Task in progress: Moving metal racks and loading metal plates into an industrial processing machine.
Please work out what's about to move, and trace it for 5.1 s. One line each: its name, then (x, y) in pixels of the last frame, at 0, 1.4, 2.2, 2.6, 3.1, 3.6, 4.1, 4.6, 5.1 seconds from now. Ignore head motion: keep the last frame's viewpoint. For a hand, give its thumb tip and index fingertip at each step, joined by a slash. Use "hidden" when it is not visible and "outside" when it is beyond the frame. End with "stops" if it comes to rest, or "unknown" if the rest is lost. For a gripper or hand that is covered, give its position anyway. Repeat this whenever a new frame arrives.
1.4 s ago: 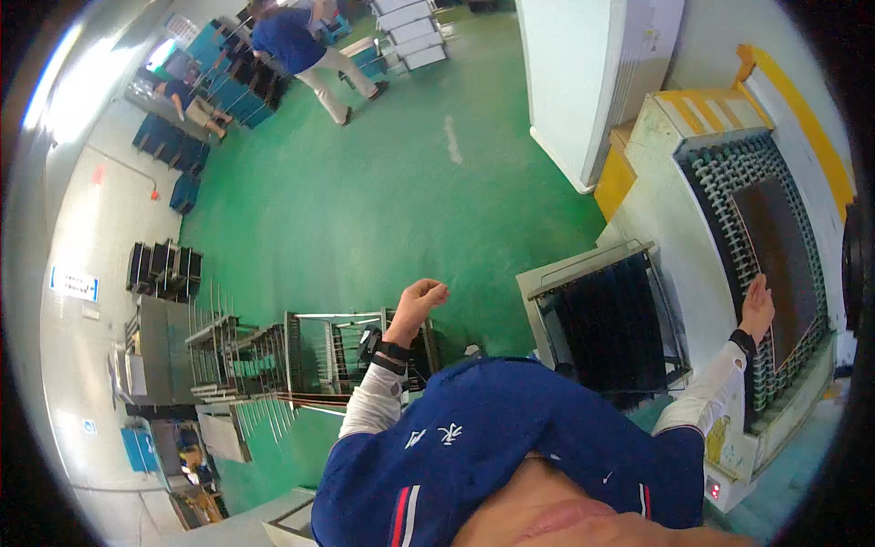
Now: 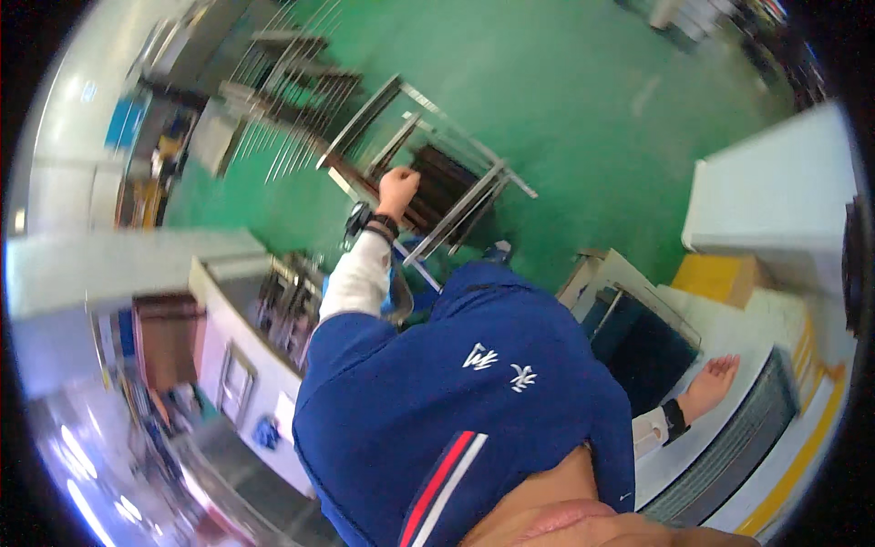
dark metal plate: (358, 186) (406, 225) (390, 221) (384, 217) (361, 183) (522, 66) (778, 322) (787, 470) (754, 527)
left hand: (420, 175)/(418, 181) (403, 192)/(395, 196) (376, 200)/(371, 201) (376, 195)/(369, 190) (308, 150)/(305, 159) (409, 38)/(418, 21) (783, 241)/(775, 235) (826, 295)/(818, 305) (697, 182)/(695, 187)
right hand: (734, 368)/(738, 355) (733, 373)/(731, 362) (712, 344)/(708, 335) (709, 332)/(703, 324) (702, 308)/(695, 299) (696, 275)/(682, 265) (735, 351)/(728, 329) (721, 479)/(733, 459) (715, 507)/(717, 504)

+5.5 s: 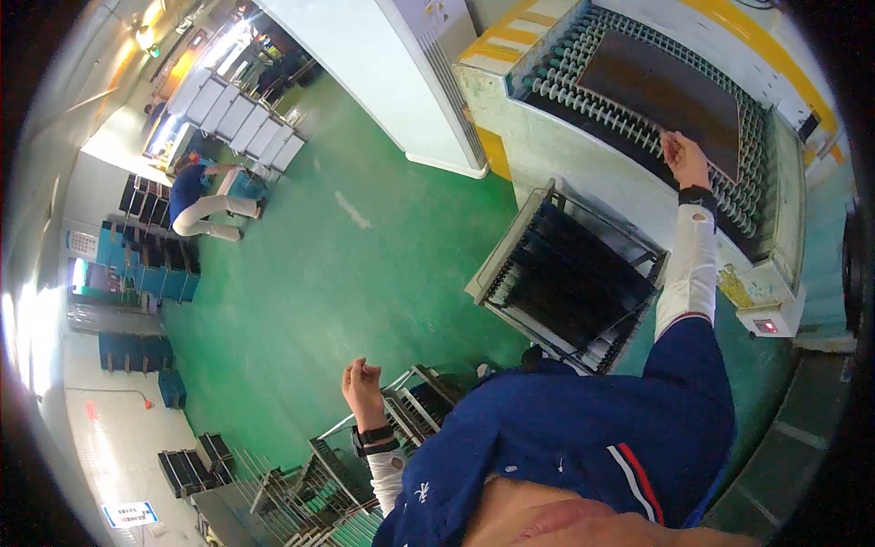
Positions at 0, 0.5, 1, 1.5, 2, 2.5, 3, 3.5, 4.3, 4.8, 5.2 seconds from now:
dark metal plate: (663, 98) (639, 98) (639, 98) (639, 98) (639, 98) (639, 98) (639, 98) (639, 98) hidden hidden hidden
dark metal plate: hidden hidden hidden (395, 494) (398, 489) (397, 488) (394, 488) (396, 488) (390, 496) (340, 516) (276, 456)
left hand: (357, 363)/(361, 362) (369, 377)/(373, 376) (367, 451)/(370, 449) (385, 483)/(385, 490) (388, 484)/(384, 495) (385, 487)/(388, 497) (385, 488)/(390, 497) (390, 490)/(390, 495) (378, 498)/(380, 501) (335, 537)/(340, 543) (285, 484)/(283, 496)
right hand: (679, 134)/(672, 132) (651, 130)/(664, 118) (637, 138)/(642, 129) (528, 195)/(528, 182) (412, 322)/(404, 315) (402, 364)/(395, 359) (407, 376)/(404, 372) (416, 383)/(412, 377) (416, 384)/(412, 378) (394, 387)/(392, 384) (370, 346)/(367, 338)

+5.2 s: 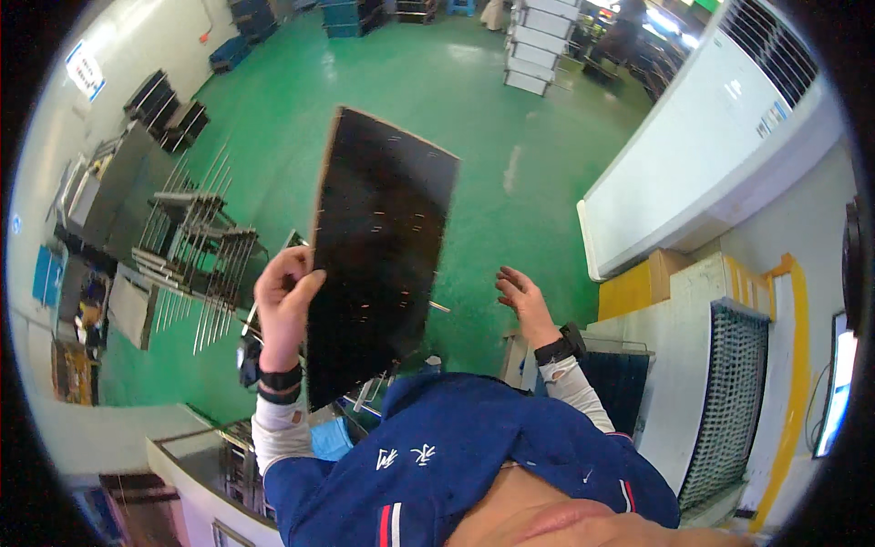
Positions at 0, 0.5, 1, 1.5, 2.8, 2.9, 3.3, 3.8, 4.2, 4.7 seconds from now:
dark metal plate: (376, 253) (635, 325) (709, 381) (723, 424) (738, 396) stops
left hand: (321, 275)/(302, 281) (595, 295)/(582, 277) (589, 218)/(591, 212) (474, 285)/(472, 287) (474, 315)/(470, 315) (459, 310)/(456, 310) (346, 318)/(339, 319) (301, 339)/(282, 355) (305, 362)/(296, 363) (295, 359)/(297, 364)
right hand: (508, 284)/(503, 273) (640, 358)/(628, 340) (674, 435)/(675, 435) (688, 460)/(689, 452) (709, 422)/(711, 412) (708, 417)/(710, 407) (704, 393)/(704, 382) (693, 353)/(689, 343) (663, 325)/(657, 315) (639, 301)/(632, 295)

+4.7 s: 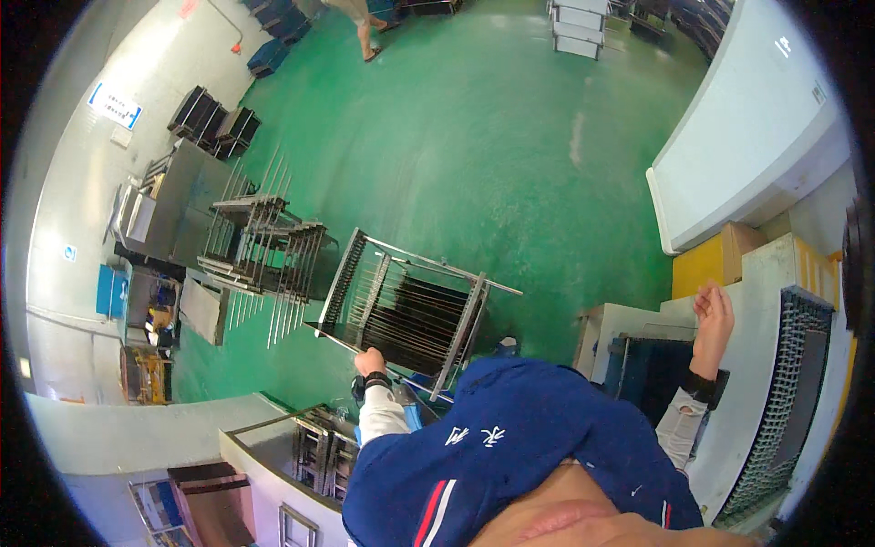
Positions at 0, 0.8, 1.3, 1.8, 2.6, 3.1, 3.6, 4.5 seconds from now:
dark metal plate: (369, 356) (358, 352) (341, 324) (644, 243) (780, 402) (797, 415) stops
left hand: (369, 349)/(371, 354) (331, 347)/(332, 356) (301, 338)/(306, 351) (543, 259)/(539, 264) (608, 249)/(610, 247) (581, 287)/(584, 286) (583, 306)/(579, 307) (423, 365)/(416, 370)
right hand: (717, 290)/(711, 283) (702, 281)/(694, 274) (687, 283)/(678, 278) (701, 288)/(687, 278) (740, 458)/(741, 447) (761, 445)/(762, 438) (760, 432)/(764, 427) (742, 296)/(733, 286)

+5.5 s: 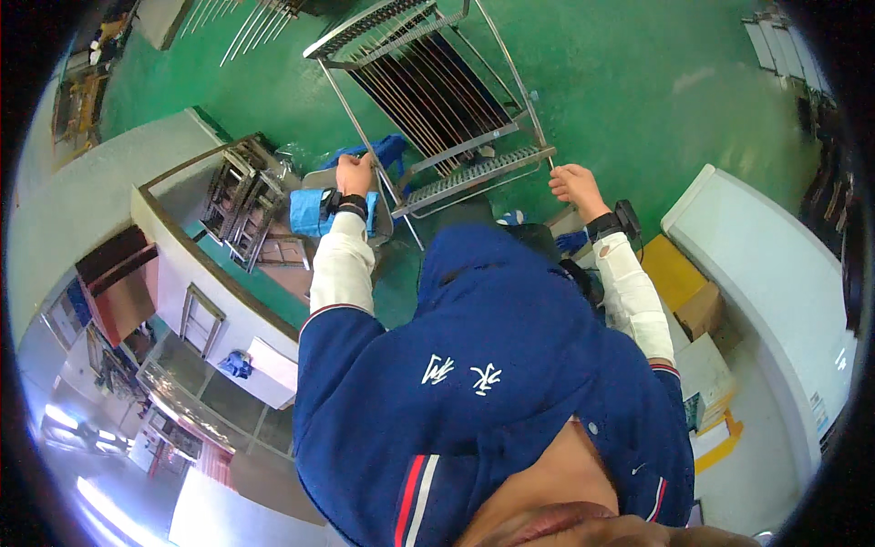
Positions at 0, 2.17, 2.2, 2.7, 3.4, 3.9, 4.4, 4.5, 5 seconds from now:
slotted metal rack: (427, 109) (434, 85) (436, 84) (442, 80) (429, 80) (421, 83) (405, 20) outside hidden
left hand: (368, 153)/(357, 163) (372, 186)/(376, 194) (375, 192)/(375, 199) (442, 193)/(431, 193) (454, 176)/(449, 194) (454, 184)/(467, 184) (439, 147)/(447, 140) (415, 106)/(420, 99) outside
right hand: (559, 168)/(554, 176) (525, 105)/(526, 101) (523, 106)/(524, 101) (553, 78)/(549, 76) outside outside outside outside unknown

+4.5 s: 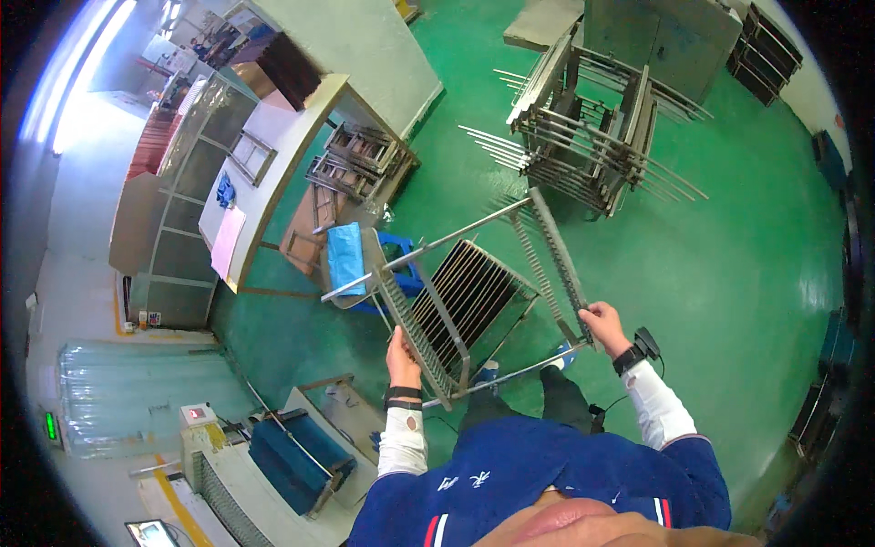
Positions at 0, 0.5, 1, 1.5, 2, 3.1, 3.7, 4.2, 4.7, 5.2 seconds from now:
slotted metal rack: (479, 298) (666, 190) (693, 60) (655, 63) (679, 68) (730, 147) hidden hidden hidden hidden
left hand: (397, 329)/(405, 330) (494, 183)/(501, 190) (562, 41)/(562, 55) (563, 54)/(560, 59) (577, 52)/(569, 44) (725, 355)/(721, 353) (705, 392)/(702, 388) (683, 413)/(680, 409) (624, 449)/(624, 442) (607, 461)/(608, 458)
right hand: (583, 314)/(588, 313) (702, 276)/(700, 279) (721, 187)/(720, 190) (681, 156)/(683, 164) (677, 167)/(676, 178) (556, 436)/(550, 436) (566, 391)/(562, 391) (555, 392)/(548, 388) (475, 373)/(471, 370) (489, 358)/(487, 358)

